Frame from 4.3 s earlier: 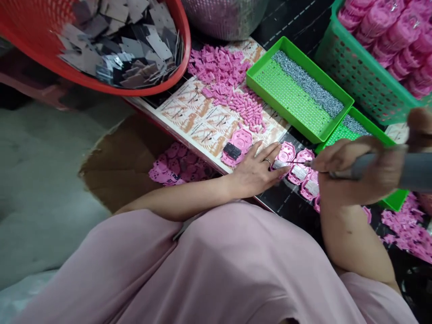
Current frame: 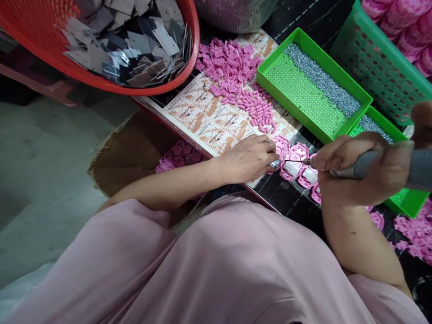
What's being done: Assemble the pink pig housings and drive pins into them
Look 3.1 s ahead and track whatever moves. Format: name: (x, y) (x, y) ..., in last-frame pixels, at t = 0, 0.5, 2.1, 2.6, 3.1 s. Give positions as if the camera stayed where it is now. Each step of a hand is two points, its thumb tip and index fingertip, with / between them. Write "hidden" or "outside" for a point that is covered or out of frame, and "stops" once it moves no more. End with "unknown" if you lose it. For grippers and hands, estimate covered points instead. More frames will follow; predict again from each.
grey electric screwdriver: (385, 167) (381, 170) outside outside (373, 181)
right hand: (403, 142)/(340, 176) (379, 147)/(333, 178) outside unknown

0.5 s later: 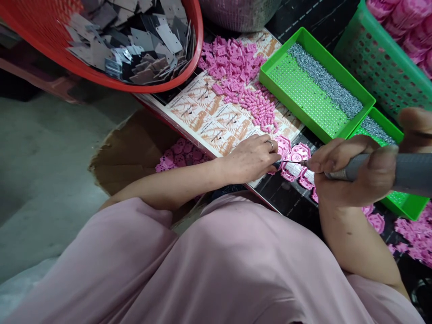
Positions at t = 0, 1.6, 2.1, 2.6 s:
grey electric screwdriver: (385, 171) outside outside (377, 182)
right hand: (383, 148)/(335, 178) outside unknown

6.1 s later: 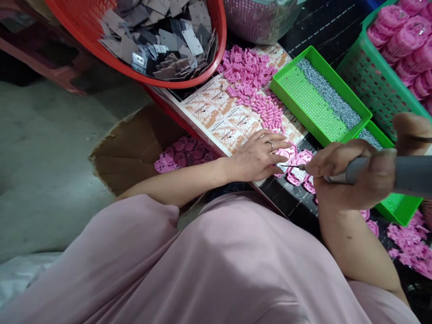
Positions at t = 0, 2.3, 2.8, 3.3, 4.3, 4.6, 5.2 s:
grey electric screwdriver: (388, 173) outside outside outside (390, 142) outside outside
pink pig housing with black plate: (283, 159) (272, 160) (271, 159) (281, 158) (281, 157) (270, 154) (259, 145)
pink pig housing with grey plate: (300, 168) (300, 168) (300, 168) (300, 168) (300, 168) (300, 168) (288, 150)
left hand: (282, 173)/(285, 164) (277, 175)/(284, 162) (277, 173)/(285, 163) (279, 176)/(287, 165) (280, 176)/(285, 166) (277, 173)/(284, 163) (299, 195)/(320, 185)
right hand: (379, 150)/(334, 182) outside outside unknown

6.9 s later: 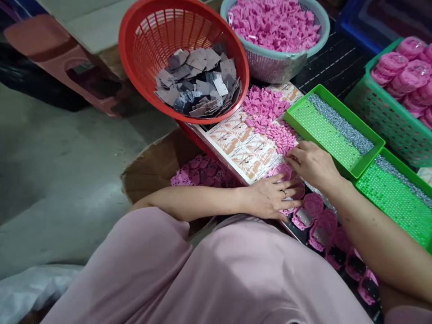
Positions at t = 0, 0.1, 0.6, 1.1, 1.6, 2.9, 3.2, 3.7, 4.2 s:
right hand: (287, 157)/(289, 156) (291, 156)/(291, 154) (282, 161)/(284, 164) (280, 159)/(286, 158) (276, 145)/(276, 146) (296, 163)/(296, 160) (298, 163)/(298, 163) (300, 173)/(297, 176) (292, 175)/(292, 177)

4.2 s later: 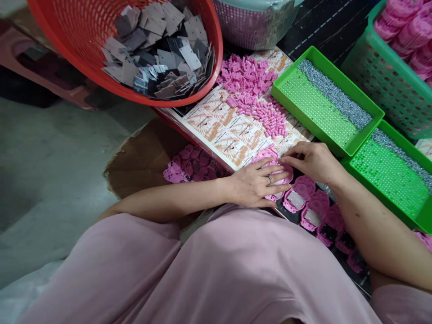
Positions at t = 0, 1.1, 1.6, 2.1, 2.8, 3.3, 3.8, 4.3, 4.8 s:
left hand: (277, 206)/(290, 186) (294, 210)/(307, 199) (293, 209)/(305, 199) (295, 210)/(305, 199) (297, 205)/(307, 193) (272, 136)/(274, 133) (276, 119)/(277, 120) (292, 130)/(292, 128) (314, 216)/(311, 215)
right hand: (282, 159)/(282, 162) (315, 166)/(312, 170) (316, 172)/(313, 168) (306, 170)/(303, 171) (299, 146)/(295, 141) (293, 140)/(289, 135) (334, 184)/(330, 182) (325, 187)/(320, 186) (317, 185)/(317, 184)

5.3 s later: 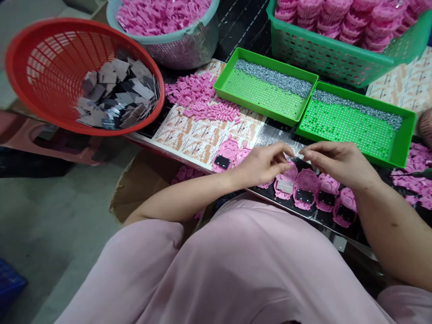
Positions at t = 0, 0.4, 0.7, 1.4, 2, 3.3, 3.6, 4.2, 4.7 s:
left hand: (293, 166)/(294, 159) (325, 172)/(311, 161) (305, 174)/(306, 172) (305, 197)/(306, 198) (317, 172)/(323, 153) (318, 212)/(332, 202) (321, 213)/(334, 204) (236, 120)/(235, 118) (237, 121)/(234, 119)
right hand: (299, 154)/(298, 153) (318, 165)/(317, 164) (327, 160)/(320, 157) (299, 165)/(301, 166) (326, 171)/(323, 167) (320, 164)/(323, 167) (319, 168)/(325, 166) (347, 187)/(350, 175) (335, 162)/(332, 158)

